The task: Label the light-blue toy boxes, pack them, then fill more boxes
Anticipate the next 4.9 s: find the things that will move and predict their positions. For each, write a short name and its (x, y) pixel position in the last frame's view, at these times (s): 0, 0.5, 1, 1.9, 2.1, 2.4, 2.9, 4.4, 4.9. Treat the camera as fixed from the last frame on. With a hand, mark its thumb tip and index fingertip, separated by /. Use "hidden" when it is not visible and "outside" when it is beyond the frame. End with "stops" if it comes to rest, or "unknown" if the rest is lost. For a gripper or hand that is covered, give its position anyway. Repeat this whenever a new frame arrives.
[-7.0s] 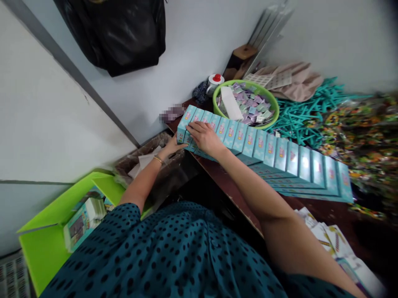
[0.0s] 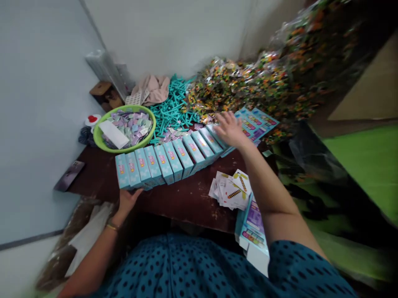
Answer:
row of light-blue toy boxes: (185, 156) (191, 153) (198, 149) stops
white sticker label sheet: (114, 134) (114, 134) (114, 134) (114, 134) (114, 134) (114, 134) (108, 123) (152, 213) (155, 223)
left hand: (143, 186)/(136, 180) (145, 186)/(120, 167) (154, 187)/(139, 164) (133, 183)/(126, 169) (129, 183)/(127, 171) (110, 169)/(111, 161) (104, 121)/(106, 125) (116, 214)/(118, 196) (124, 231)/(127, 222)
right hand: (214, 129)/(216, 118) (184, 146)/(186, 132) (171, 150)/(173, 136) unknown

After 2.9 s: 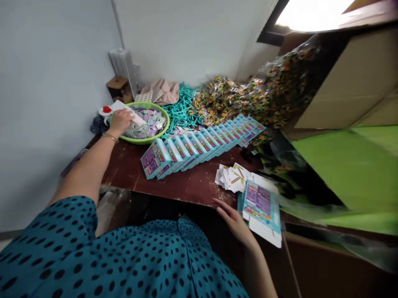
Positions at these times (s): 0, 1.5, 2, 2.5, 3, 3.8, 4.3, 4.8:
white sticker label sheet: (129, 113) (174, 194) (177, 203) (174, 202) (172, 203) (175, 211) (172, 202) (167, 189)
left hand: (135, 109)/(133, 114) (150, 190)/(145, 178) (158, 204)/(157, 199) (158, 196)/(158, 199) (159, 193)/(157, 195) (158, 190)/(156, 192) (151, 186)/(149, 188) (145, 175)/(143, 178)
right hand: (217, 207)/(212, 199) (194, 207)/(193, 194) (194, 204)/(199, 192) (185, 208)/(188, 206) (181, 204)/(182, 203) (182, 200)/(179, 191) (167, 160)/(175, 141) (166, 145)/(173, 135)

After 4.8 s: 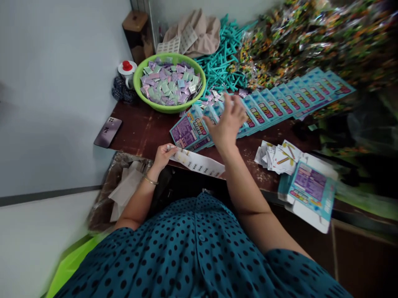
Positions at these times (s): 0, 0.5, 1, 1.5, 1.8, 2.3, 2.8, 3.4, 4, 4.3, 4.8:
white sticker label sheet: (199, 164) (204, 162) (209, 165) (221, 174) (222, 174) (218, 175) (224, 180) (225, 185) stops
left hand: (179, 148)/(175, 151) (183, 145)/(181, 147) (200, 152)/(197, 154) (208, 154)/(201, 161) (203, 151)/(197, 160) (197, 155)/(190, 165) (205, 157)/(198, 166) (216, 160)/(205, 169) (214, 159)/(200, 168) (214, 159)/(201, 167) (212, 157)/(199, 166)
right hand: (210, 112)/(221, 98) (218, 121)/(223, 115) (223, 162)/(220, 161) unknown

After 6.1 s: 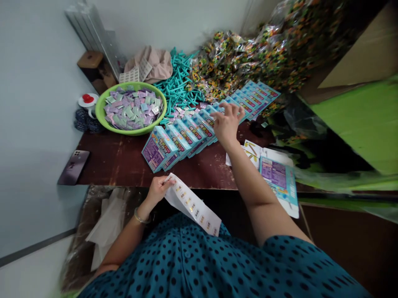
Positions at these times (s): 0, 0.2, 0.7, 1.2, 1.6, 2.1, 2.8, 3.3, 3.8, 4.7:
white sticker label sheet: (193, 204) (194, 204) (195, 180) (192, 189) (189, 191) (181, 196) (190, 204) (192, 203) (187, 200) (191, 200)
left hand: (177, 179)/(167, 188) (176, 178)/(168, 187) (174, 172)/(173, 176) (171, 178)/(166, 180) (156, 179)/(153, 185) (149, 182)/(145, 191) (187, 193)/(186, 197) (193, 194)/(191, 192) (192, 187)/(190, 190) (195, 182)/(191, 186)
right hand: (212, 120)/(209, 114) (211, 123)/(207, 117) (208, 177)/(209, 176) (212, 181)/(215, 180) (215, 179)/(216, 184) (202, 180)/(205, 184) (204, 181)/(205, 188) (199, 194)/(201, 194) (211, 181)/(208, 176) (204, 178)/(203, 164)

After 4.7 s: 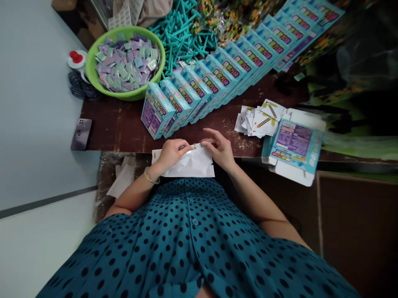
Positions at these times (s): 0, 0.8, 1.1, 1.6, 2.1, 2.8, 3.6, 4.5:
white sticker label sheet: (188, 163) (187, 161) (184, 160) (188, 149) (195, 157) (197, 159) (196, 153) (214, 144)
left hand: (192, 146)/(189, 150) (191, 145)/(186, 150) (190, 145)/(187, 149) (193, 136)/(190, 141) (195, 142)/(190, 147) (199, 144)/(193, 149) (197, 140)/(193, 145) (205, 129)/(199, 137)
right hand: (203, 141)/(204, 127) (229, 54)/(241, 23) (251, 39)/(258, 27) (224, 80)/(226, 69) (215, 142)/(211, 144) (208, 140)/(208, 110) (271, 22)/(285, 9) (229, 133)/(224, 133)

